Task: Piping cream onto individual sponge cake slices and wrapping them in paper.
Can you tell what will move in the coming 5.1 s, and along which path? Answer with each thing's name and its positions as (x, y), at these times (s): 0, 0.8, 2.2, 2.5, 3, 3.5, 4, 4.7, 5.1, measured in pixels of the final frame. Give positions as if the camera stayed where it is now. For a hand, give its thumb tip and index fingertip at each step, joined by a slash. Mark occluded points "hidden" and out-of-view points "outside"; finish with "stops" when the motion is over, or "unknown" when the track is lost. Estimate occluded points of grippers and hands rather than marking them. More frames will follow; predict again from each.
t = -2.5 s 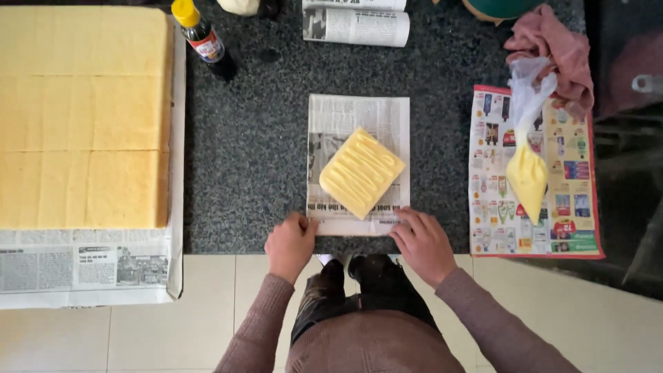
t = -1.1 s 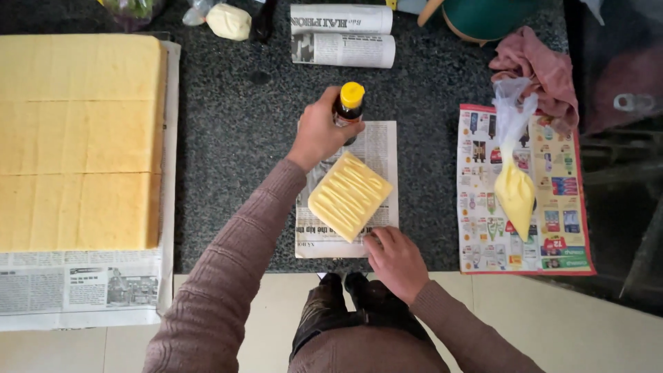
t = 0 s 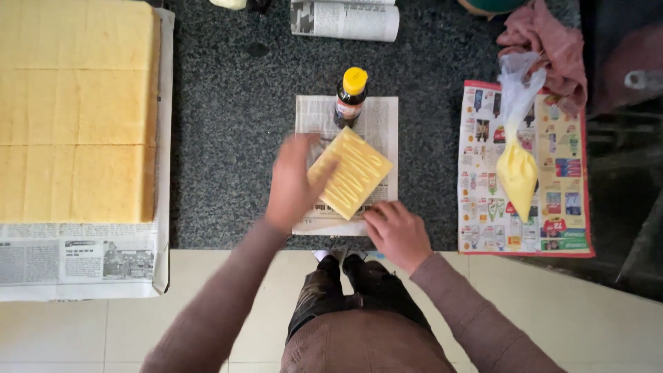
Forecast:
square sponge cake slice with piped cream: (350, 173) (350, 173) (348, 163) (348, 162) (348, 160) (348, 157) (348, 147) (347, 132) hidden
newspaper wrapping sheet: (347, 166) (346, 167) (346, 155) (346, 155) (347, 154) (347, 154) (347, 151) (347, 141) (346, 130)
left hand: (338, 165)/(321, 135) (329, 225)/(333, 220) (342, 188)/(329, 182) (341, 185)/(329, 177) (343, 183)/(329, 173) (343, 179)/(329, 169) (341, 165)/(329, 154) (342, 141)/(330, 131) (342, 129)/(329, 119)
right hand: (363, 219)/(368, 218) (362, 226)/(362, 221) (360, 189)/(370, 189) (362, 187)/(371, 186) (361, 185)/(370, 183) (361, 180)/(370, 180) (360, 166)/(370, 165) (359, 141)/(371, 141) (357, 126)/(369, 130)

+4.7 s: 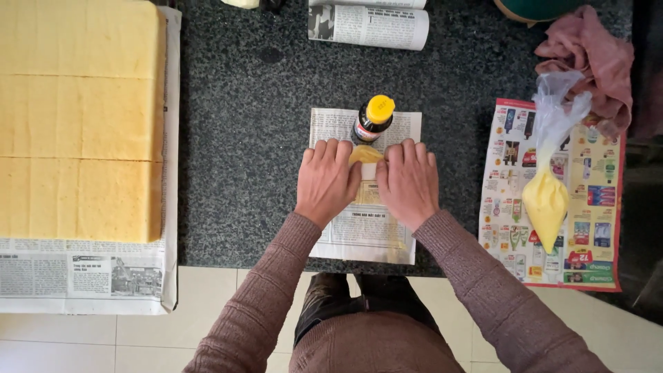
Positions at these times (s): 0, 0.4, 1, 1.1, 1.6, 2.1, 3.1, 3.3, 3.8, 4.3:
dark sauce bottle with yellow cap: (372, 121) (372, 121) (372, 121) (372, 121) (372, 121) (217, 75) (201, 76) stops
newspaper wrapping sheet: (366, 169) (365, 158) (359, 164) (360, 165) (371, 173) (360, 162) (364, 158) (364, 159) (364, 154) (364, 151)
left hand: (359, 164)/(346, 154) (360, 151)/(346, 141) (376, 221)/(376, 207) (375, 238)/(377, 219) (383, 143)/(347, 104) (251, 78)/(221, 65) (359, 139)/(342, 143) (359, 137)/(343, 141) (360, 130)/(345, 132) (359, 125)/(345, 124)
right hand: (378, 164)/(390, 164) (376, 148)/(389, 153) (375, 143)/(384, 150) (374, 144)/(384, 151) (375, 145)/(384, 153) (372, 145)/(383, 153) (370, 141)/(383, 149) (372, 139)/(382, 145) (374, 133)/(383, 136) (372, 128)/(384, 128)

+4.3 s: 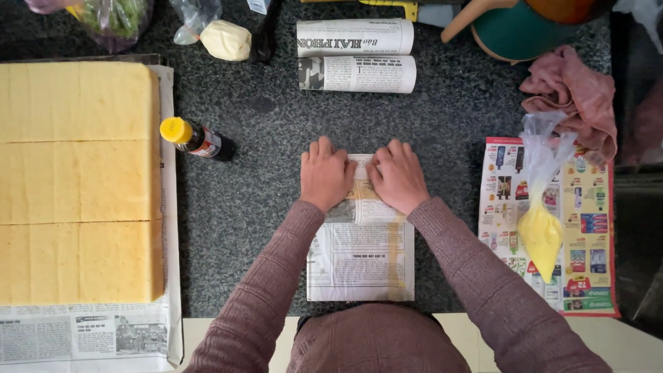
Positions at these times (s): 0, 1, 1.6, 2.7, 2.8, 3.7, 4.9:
newspaper wrapping sheet: (360, 191) (359, 188) (362, 190) (362, 191) (362, 192) (362, 183) (370, 177)
left hand: (354, 166)/(341, 165) (368, 219)/(372, 184) (366, 214)/(366, 183) (354, 209)/(356, 175) (355, 209)/(355, 175) (369, 209)/(360, 152) (363, 177)/(330, 126)
right hand: (368, 168)/(379, 166) (364, 162)/(378, 158) (362, 223)/(354, 170) (364, 208)/(354, 158) (364, 209)/(355, 159) (361, 216)/(360, 149) (377, 177)/(395, 137)

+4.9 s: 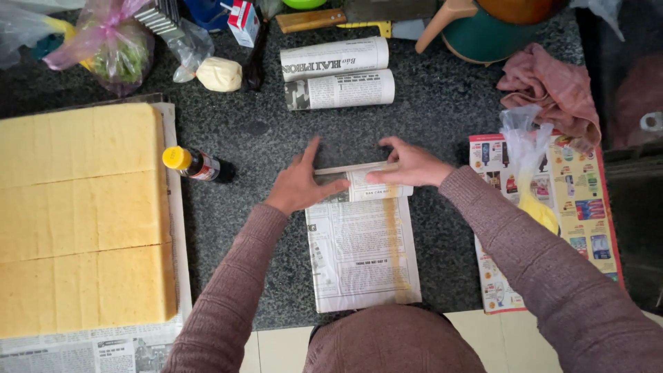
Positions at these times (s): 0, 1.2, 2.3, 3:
newspaper wrapping sheet: (362, 184) (358, 180) (344, 120) (344, 123)
left hand: (353, 184)/(319, 140) (352, 182)/(362, 177) (342, 122)/(351, 117) (340, 274)/(336, 251)
right hand: (366, 183)/(382, 145) (371, 227)/(377, 219) (368, 228)/(376, 220) (381, 256)/(377, 225)

